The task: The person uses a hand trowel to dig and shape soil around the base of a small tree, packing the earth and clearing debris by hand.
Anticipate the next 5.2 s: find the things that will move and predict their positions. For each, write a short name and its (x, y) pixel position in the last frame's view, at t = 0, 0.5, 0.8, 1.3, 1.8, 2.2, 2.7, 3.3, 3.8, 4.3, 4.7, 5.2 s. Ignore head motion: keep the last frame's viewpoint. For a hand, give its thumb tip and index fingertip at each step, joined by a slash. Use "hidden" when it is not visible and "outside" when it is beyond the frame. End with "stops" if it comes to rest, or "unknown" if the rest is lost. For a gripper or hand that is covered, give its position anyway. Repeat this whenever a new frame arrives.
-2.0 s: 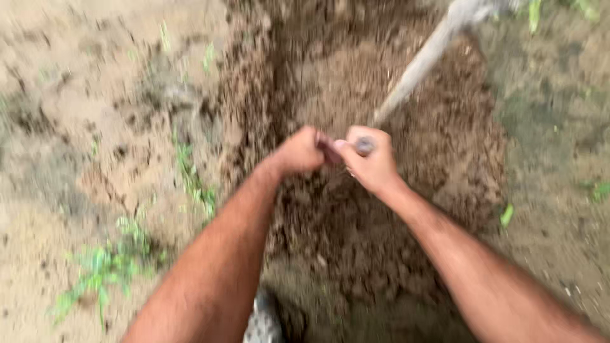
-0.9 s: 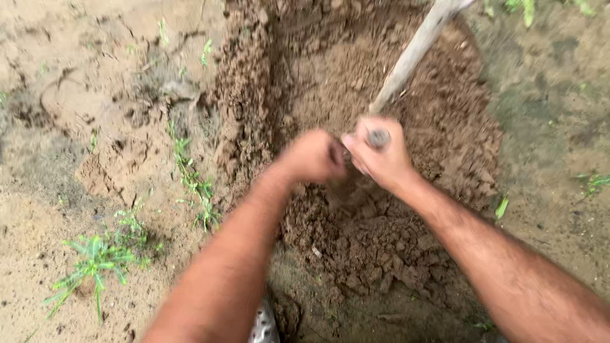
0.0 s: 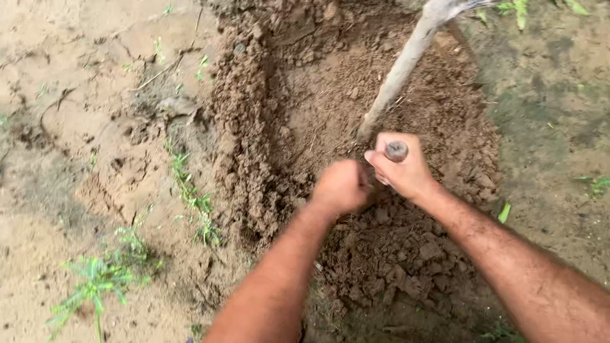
hand trowel with wooden handle: (376, 170) (310, 146) (323, 167) (389, 182) (324, 121) (299, 127) (308, 156) (349, 160) (293, 96) (292, 124) (314, 158) (341, 175)
left hand: (365, 191)/(363, 189) (302, 158)/(303, 154) (310, 181)/(310, 175) (372, 200)/(367, 192) (310, 129)/(308, 124) (300, 132)/(302, 136) (297, 162)/(300, 159) (336, 179)/(334, 171) (283, 101)/(284, 107) (284, 130)/(284, 130) (307, 176)/(302, 170) (332, 188)/(322, 190)
right hand: (371, 150)/(386, 161) (307, 128)/(321, 140) (323, 161)/(338, 171) (387, 169)/(396, 183) (314, 99)/(328, 120) (288, 104)/(298, 122) (301, 157)/(314, 168) (340, 151)/(350, 166) (284, 76)/(297, 94) (284, 119)/(300, 129) (309, 168)/(324, 169) (335, 177)/(353, 179)

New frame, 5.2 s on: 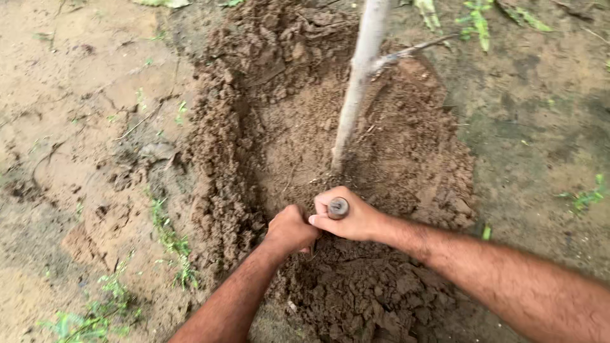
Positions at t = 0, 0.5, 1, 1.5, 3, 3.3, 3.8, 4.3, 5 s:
hand trowel with wooden handle: (322, 217) (342, 219) (350, 209) (337, 221) (361, 220) (375, 209) (403, 163) (463, 93) (381, 134)
left hand: (315, 230)/(307, 232) (331, 231)/(326, 239) (344, 219)/(334, 232) (345, 240)/(337, 220) (359, 208)/(362, 208) (379, 200)/(381, 198) (396, 153)/(399, 156) (448, 84)/(444, 98) (377, 125)/(374, 119)
right hand: (314, 221)/(331, 222) (339, 228)/(342, 224) (350, 215)/(360, 210) (338, 247)/(324, 248) (387, 252)/(380, 245) (399, 241)/(391, 235) (426, 191)/(415, 187) (479, 120)/(464, 112) (436, 153)/(397, 156)

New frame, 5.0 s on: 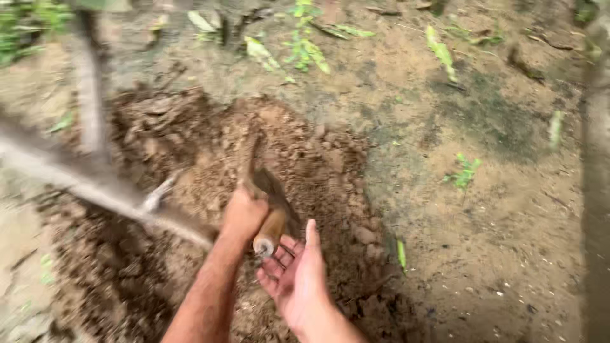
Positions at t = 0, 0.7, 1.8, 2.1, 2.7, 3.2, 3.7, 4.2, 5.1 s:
hand trowel with wooden handle: (272, 205) (260, 253) (346, 171) (319, 174) (272, 229) (317, 196) (336, 185) (273, 284) (376, 284)
left hand: (262, 199)/(260, 192) (221, 246)/(254, 247) (346, 193)/(335, 173) (329, 231)/(319, 188) (289, 245)/(276, 241) (328, 227)/(321, 221) (294, 257)/(286, 211) (280, 292)/(277, 290) (378, 320)/(360, 311)
right hand: (312, 223)/(278, 239) (266, 239)/(260, 239) (365, 153)/(360, 157) (328, 174)/(322, 161) (241, 218)/(257, 226) (322, 203)/(320, 198) (339, 167)/(340, 171) (265, 303)/(279, 304) (418, 325)/(394, 312)

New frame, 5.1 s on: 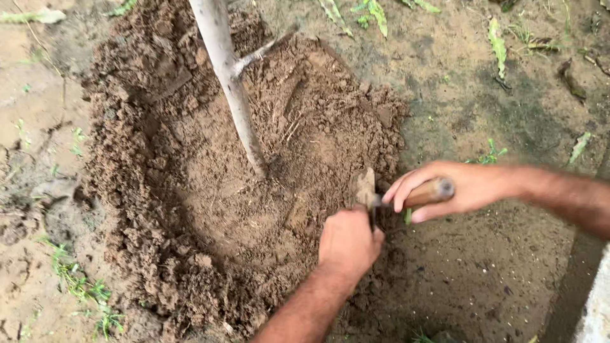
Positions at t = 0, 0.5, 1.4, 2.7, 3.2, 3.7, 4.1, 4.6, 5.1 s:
hand trowel with wooden handle: (383, 199) (376, 194) (365, 109) (342, 115) (380, 138) (379, 168) (376, 185) (387, 182) (381, 240)
left hand: (376, 230)/(361, 224) (353, 226)/(346, 213) (369, 167)/(342, 136) (357, 174)/(343, 137) (350, 176)/(320, 161) (388, 206)/(341, 179) (369, 244)/(332, 210) (374, 245)/(348, 208) (346, 284)/(335, 240)
right hand: (415, 226)/(396, 218) (395, 224)/(396, 214) (409, 93)/(375, 81) (362, 122)/(367, 123) (414, 149)/(395, 136) (414, 180)/(395, 161) (417, 192)/(392, 176) (408, 198)/(400, 179) (392, 280)/(388, 258)

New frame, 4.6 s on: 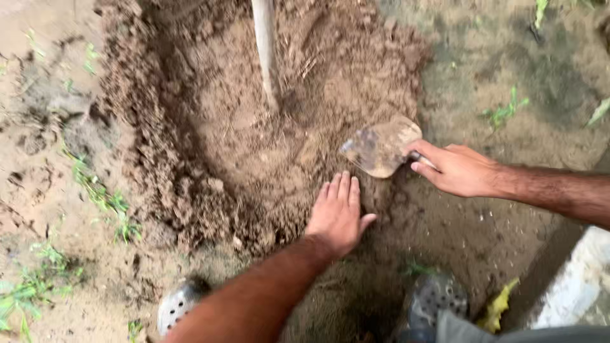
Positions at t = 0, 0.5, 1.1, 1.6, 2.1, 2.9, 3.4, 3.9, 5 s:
hand trowel with wooden handle: (393, 151) (379, 207) (333, 231) (303, 217) (272, 226) (211, 209) (162, 206) (157, 138) (142, 89)
left hand: (373, 212)/(350, 173) (341, 246)/(334, 204) (286, 255)/(277, 203) (256, 253)/(253, 195) (222, 250)/(224, 197) (141, 221)/(163, 162) (138, 208)/(153, 155) (101, 138)/(124, 100) (64, 88)/(53, 47)
right hand: (412, 169)/(407, 148) (386, 246)/(384, 224) (342, 261)/(349, 269) (305, 250)/(304, 232) (263, 252)/(270, 241) (213, 216)/(216, 218) (162, 199)/(166, 201) (152, 152)/(165, 142) (134, 125)/(143, 111)

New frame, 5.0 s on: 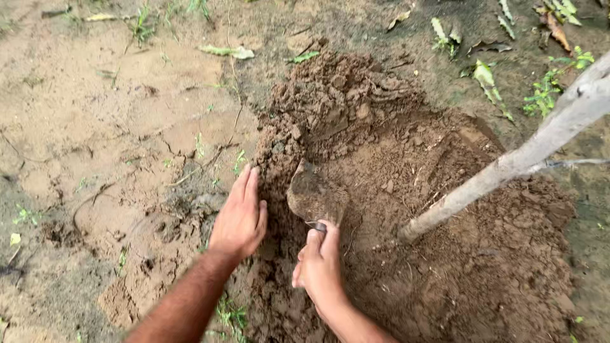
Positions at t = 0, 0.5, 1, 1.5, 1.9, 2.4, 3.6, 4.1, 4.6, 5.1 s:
hand trowel with wooden handle: (317, 208) (322, 180) (316, 180) (328, 249) (439, 298) (521, 226) (474, 146) (384, 151) (386, 150) (391, 146)
left hand: (262, 206)/(262, 171) (273, 175)/(265, 158) (289, 162)/(271, 150) (284, 200)/(280, 175) (278, 227)/(292, 214) (319, 228)/(319, 218) (328, 251)/(355, 224) (352, 290)/(353, 237) (341, 292)/(364, 238) (376, 204)/(378, 185)
right hand: (308, 244)/(311, 227) (323, 201)/(320, 194) (327, 191)/(323, 189) (344, 272)/(341, 249) (476, 315)/(458, 294) (557, 249)/(544, 223) (483, 145)/(484, 132) (387, 150)/(389, 143) (387, 154)/(390, 147) (391, 146)/(392, 139)

